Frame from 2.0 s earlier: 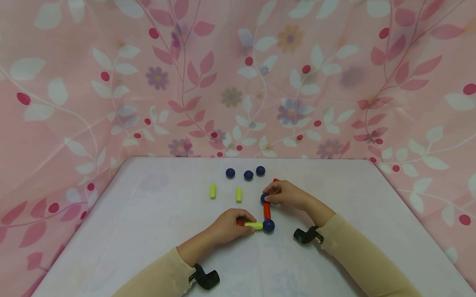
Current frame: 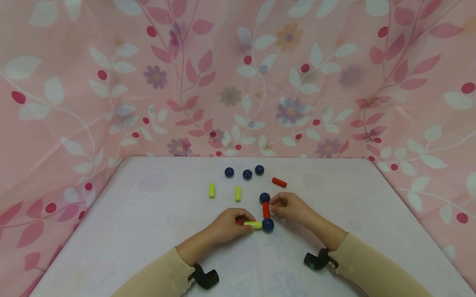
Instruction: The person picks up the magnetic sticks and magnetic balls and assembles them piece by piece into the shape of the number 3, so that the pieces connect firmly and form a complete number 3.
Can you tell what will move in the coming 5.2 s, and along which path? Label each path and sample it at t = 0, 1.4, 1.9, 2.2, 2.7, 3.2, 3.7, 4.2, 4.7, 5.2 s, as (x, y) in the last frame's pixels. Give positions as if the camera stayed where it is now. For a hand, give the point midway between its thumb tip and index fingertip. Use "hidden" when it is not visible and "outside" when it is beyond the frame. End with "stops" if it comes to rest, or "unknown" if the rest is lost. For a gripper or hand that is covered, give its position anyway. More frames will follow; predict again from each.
red magnetic stick: (279, 182) (279, 182) (279, 182) (279, 182) (279, 182) (281, 182) (280, 183) (275, 184) (273, 181) (265, 181)
left hand: (253, 228) (254, 218) (263, 190) (268, 179) (274, 177) (277, 180) (276, 183) (272, 186) (269, 185) (265, 184)
right hand: (269, 209) (268, 214) (270, 216) stops

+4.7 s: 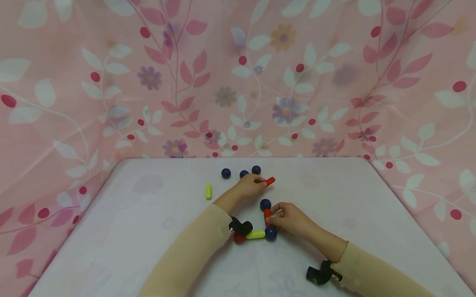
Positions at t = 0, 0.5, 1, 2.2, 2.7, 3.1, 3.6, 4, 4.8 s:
red magnetic stick: (269, 181) (261, 182) (261, 186) (263, 191) stops
left hand: (266, 185) (262, 185) (261, 189) (263, 190) (263, 190) (261, 190) (258, 183) (248, 173) (227, 170)

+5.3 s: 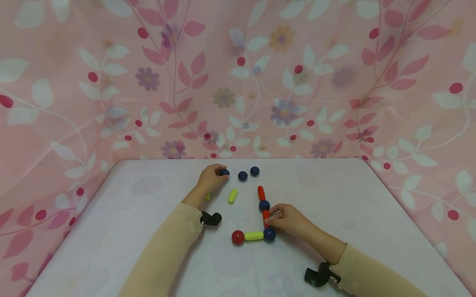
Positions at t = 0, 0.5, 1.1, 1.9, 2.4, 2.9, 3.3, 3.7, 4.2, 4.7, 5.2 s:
blue magnetic ball: (225, 174) (224, 174) (227, 174) (253, 178) (256, 181) (258, 183) stops
left hand: (226, 172) (225, 172) (227, 172) (253, 177) (257, 180) (258, 181) (259, 182) (259, 182) (256, 182) (249, 186) (239, 191)
right hand: (266, 220) (266, 219) (265, 207) stops

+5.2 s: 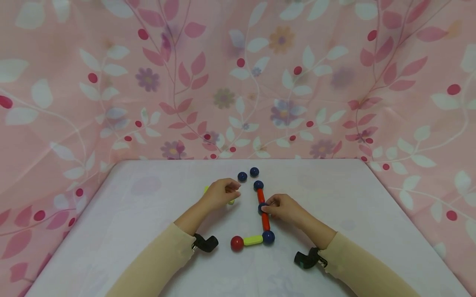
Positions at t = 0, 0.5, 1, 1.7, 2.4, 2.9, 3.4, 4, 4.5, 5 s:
yellow magnetic stick: (232, 201) (232, 201) (232, 194) (233, 196) (233, 196) (236, 195) (239, 190) (242, 187) (245, 187) (247, 186)
right hand: (263, 209) (263, 210) (263, 209) (263, 210) (264, 209) (265, 206) (267, 186) (259, 183) stops

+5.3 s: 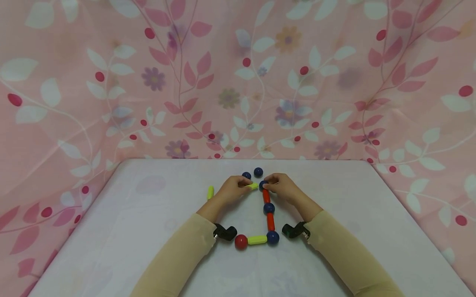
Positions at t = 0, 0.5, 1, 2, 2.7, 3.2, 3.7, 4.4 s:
blue magnetic ball: (246, 176) (246, 176) (246, 176) (246, 176) (246, 176) (246, 177) (244, 177) (238, 181)
left hand: (250, 187) (251, 186) (248, 187) (246, 185) (243, 173) (245, 175) (243, 175) (237, 180)

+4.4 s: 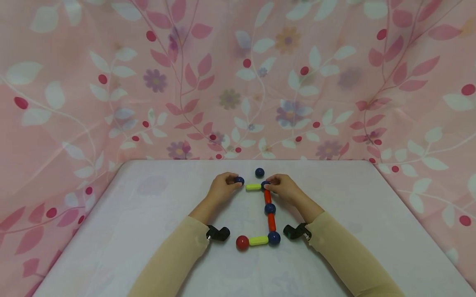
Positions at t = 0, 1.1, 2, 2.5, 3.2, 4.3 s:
left hand: (238, 180) (239, 187) (239, 184) (238, 184) (229, 185) (212, 191)
right hand: (264, 185) (264, 185) (264, 183) (264, 183) (266, 183) (269, 202)

